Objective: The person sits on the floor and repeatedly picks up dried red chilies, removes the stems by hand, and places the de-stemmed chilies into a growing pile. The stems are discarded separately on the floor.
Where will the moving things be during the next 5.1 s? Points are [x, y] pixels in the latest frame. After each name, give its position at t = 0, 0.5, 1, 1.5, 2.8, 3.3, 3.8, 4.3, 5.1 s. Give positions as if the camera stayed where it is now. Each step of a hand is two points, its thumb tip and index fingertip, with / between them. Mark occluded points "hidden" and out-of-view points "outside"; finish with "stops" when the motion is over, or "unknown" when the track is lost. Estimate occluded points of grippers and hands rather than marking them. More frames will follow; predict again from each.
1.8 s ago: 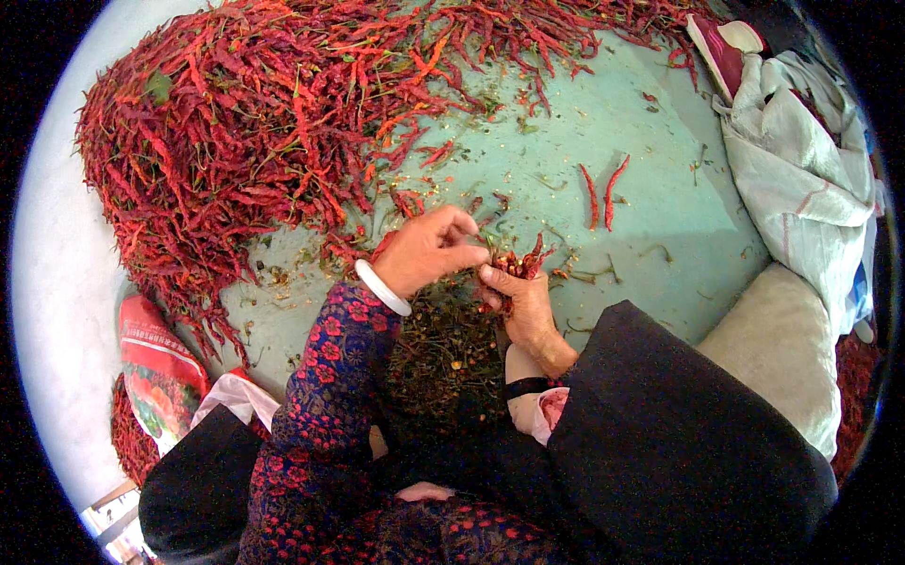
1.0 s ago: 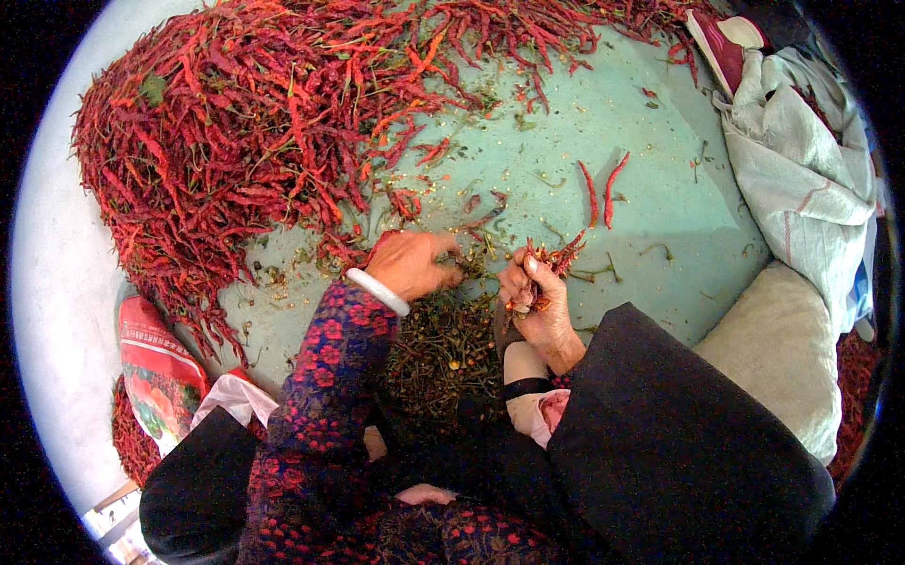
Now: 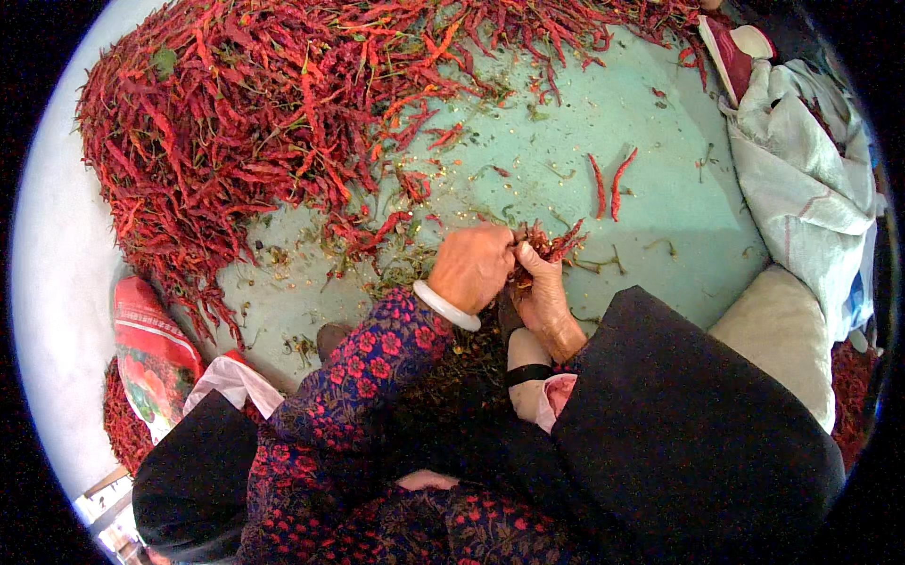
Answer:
short red chili: [445, 137] [445, 137] [445, 137] [445, 137] [445, 137] [445, 137] [445, 137] [452, 133] [472, 167]
left hand: [511, 249]/[500, 246] [478, 222]/[481, 217] [473, 218]/[470, 219] [493, 235]/[493, 239] [497, 240]/[501, 235] [459, 198]/[462, 198] [430, 137]/[426, 119] [449, 148]/[439, 131] [469, 179]/[463, 181]
right hand: [516, 246]/[517, 234] [546, 239]/[535, 240] [527, 235]/[520, 234] [512, 238]/[511, 236] [511, 238]/[510, 236] [506, 251]/[509, 243] [512, 243]/[516, 251] [512, 254]/[517, 257] [517, 252]/[519, 256]

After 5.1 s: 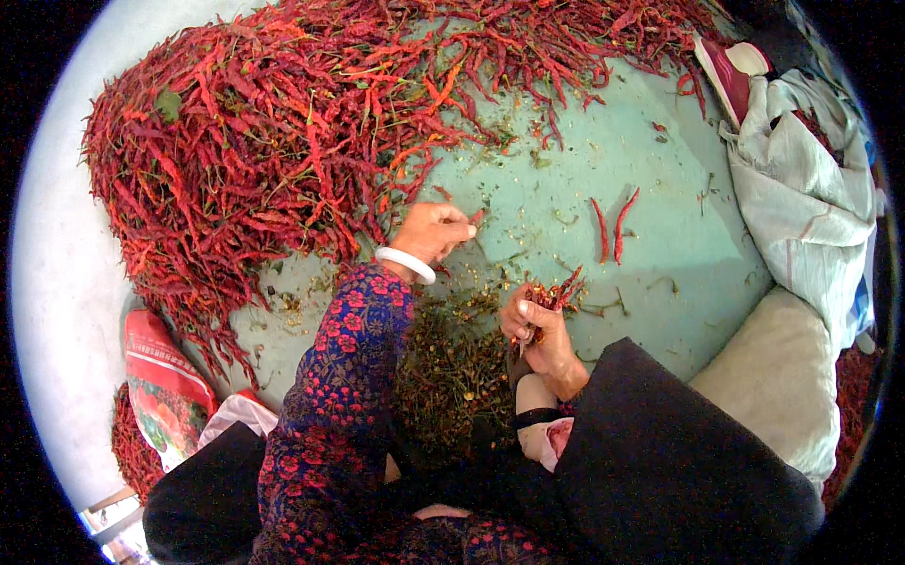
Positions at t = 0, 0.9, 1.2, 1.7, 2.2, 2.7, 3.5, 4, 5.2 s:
bunch of dried red chilies: [547, 299] [545, 290] [541, 295] [544, 291] [539, 288] [544, 291] [507, 303] stops
wrinkled red chili: hidden hidden hidden hidden hidden hidden hidden [415, 247] [438, 243]
left hand: [473, 229]/[467, 231] [499, 278]/[503, 277] [434, 199]/[439, 184] [472, 229]/[468, 232] [502, 299]/[498, 293] [410, 254]/[407, 255] [437, 227]/[417, 225] [413, 228]/[411, 232] [423, 242]/[411, 242]
right hand: [521, 303]/[523, 306] [526, 280]/[521, 282] [523, 283]/[518, 286] [539, 275]/[529, 279] [518, 286]/[516, 280] [527, 283]/[524, 282] [484, 306]/[492, 309] [492, 299]/[495, 304] [494, 296]/[495, 300]

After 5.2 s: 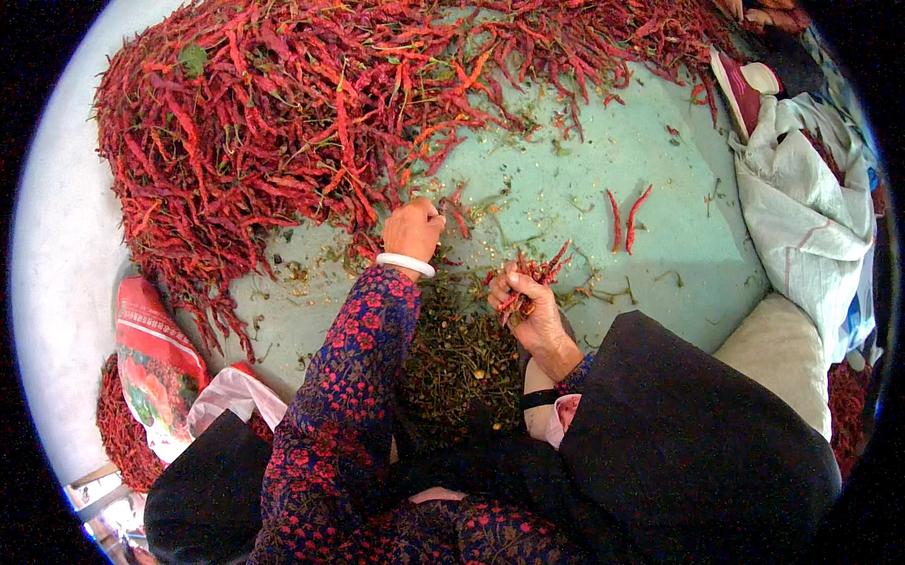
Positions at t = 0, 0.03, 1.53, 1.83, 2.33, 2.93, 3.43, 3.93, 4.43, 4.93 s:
bunch of dried red chilies: [530, 277] [531, 277] [503, 290] [553, 279] [558, 279] [539, 273] [552, 273] [547, 274] [549, 275] [542, 268]
wrinkled red chili: [460, 219] [460, 219] [460, 219] [460, 219] [460, 219] [460, 219] [460, 219] [464, 224] [471, 200] [519, 273]
left hand: [442, 219]/[430, 218] [442, 219]/[430, 220] [470, 269]/[461, 266] [459, 326]/[459, 325] [489, 280]/[477, 271] [512, 266]/[506, 258] [428, 212]/[427, 207] [452, 218]/[461, 204] [456, 204]/[453, 194] [520, 269]/[515, 271]
right hand: [514, 273]/[515, 278] [514, 273]/[515, 278] [490, 295]/[499, 287] [536, 280]/[541, 271] [541, 277]/[538, 270] [524, 270]/[526, 261] [532, 267]/[530, 265] [531, 273]/[532, 276] [526, 273]/[526, 272] [527, 261]/[525, 258]

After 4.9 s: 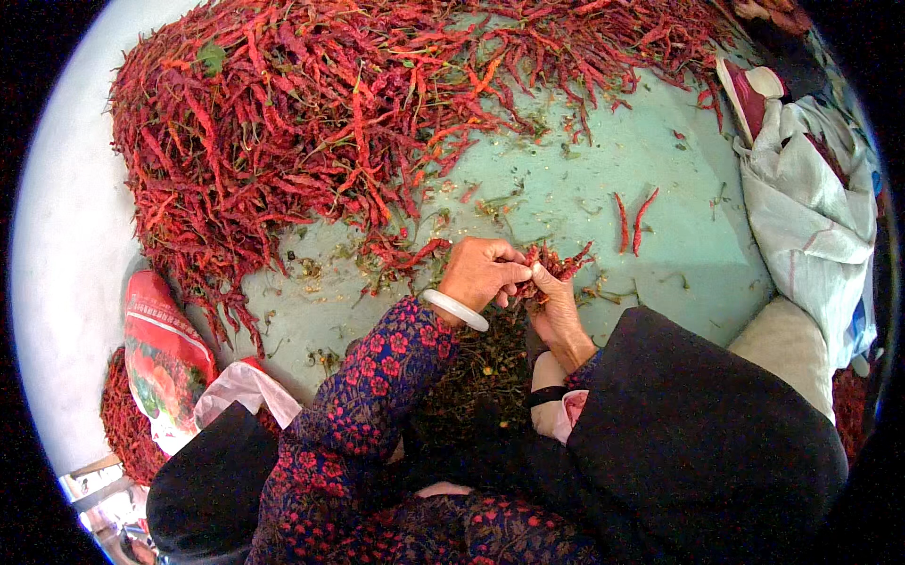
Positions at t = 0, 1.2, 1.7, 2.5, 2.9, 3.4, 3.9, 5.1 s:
thick red chili: [427, 250] [427, 250] [427, 250] [427, 250] [427, 250] [431, 227] [489, 193] [616, 202]
left hand: [527, 268]/[522, 270] [515, 269]/[515, 258] [465, 200]/[462, 199] [521, 271]/[518, 264] [422, 243]/[416, 232] [436, 204]/[433, 204] [485, 174]/[487, 172] [496, 208]/[488, 204]

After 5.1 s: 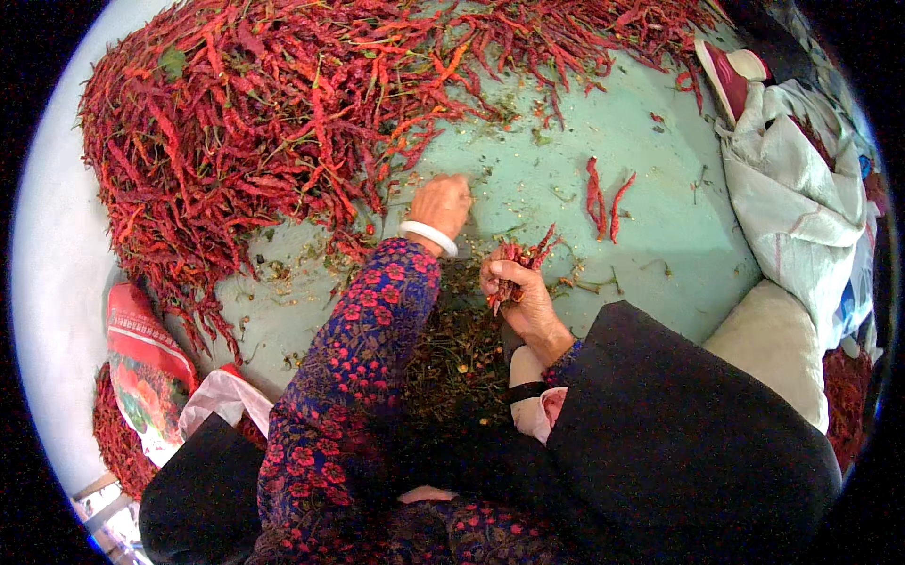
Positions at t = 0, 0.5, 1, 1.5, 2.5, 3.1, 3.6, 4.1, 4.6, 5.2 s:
left hand: [466, 200]/[457, 196] [454, 207]/[453, 211] [433, 239]/[436, 246] [439, 230]/[427, 230] [458, 250]/[458, 253] [424, 250]/[427, 240] [457, 258]/[451, 252] [396, 263]/[397, 259] [402, 264]/[410, 256] [418, 263]/[414, 254]

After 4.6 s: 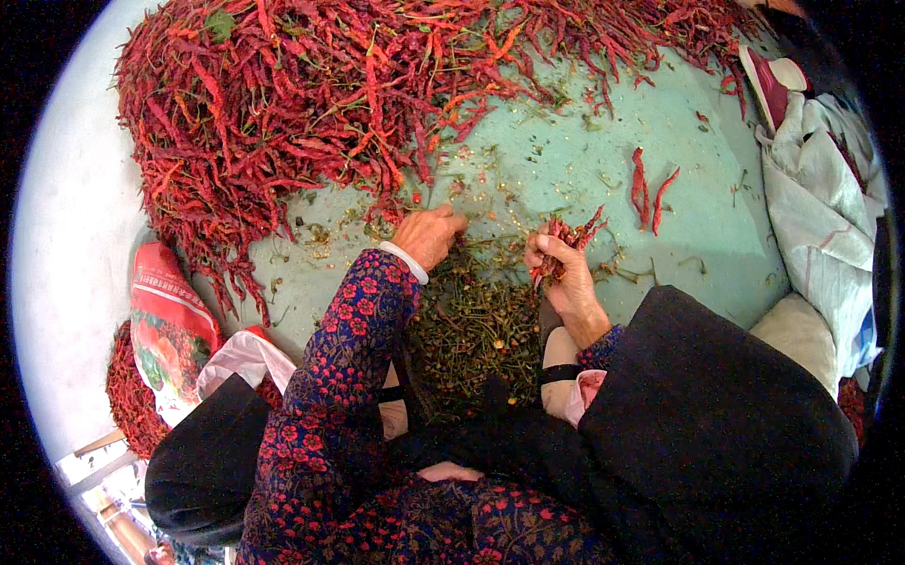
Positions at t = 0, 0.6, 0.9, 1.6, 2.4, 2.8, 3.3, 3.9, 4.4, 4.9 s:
thin red chili: hidden hidden hidden hidden [430, 223] [430, 223] [430, 223] [430, 223] [430, 223] [492, 207]
left hand: [447, 235]/[455, 228] [463, 236]/[459, 226] [468, 190]/[469, 192] [509, 226]/[513, 223] [521, 234]/[516, 220] [528, 245]/[538, 234] [513, 244]/[516, 238] [391, 241]/[378, 212] [422, 200]/[421, 193] [465, 190]/[476, 184]

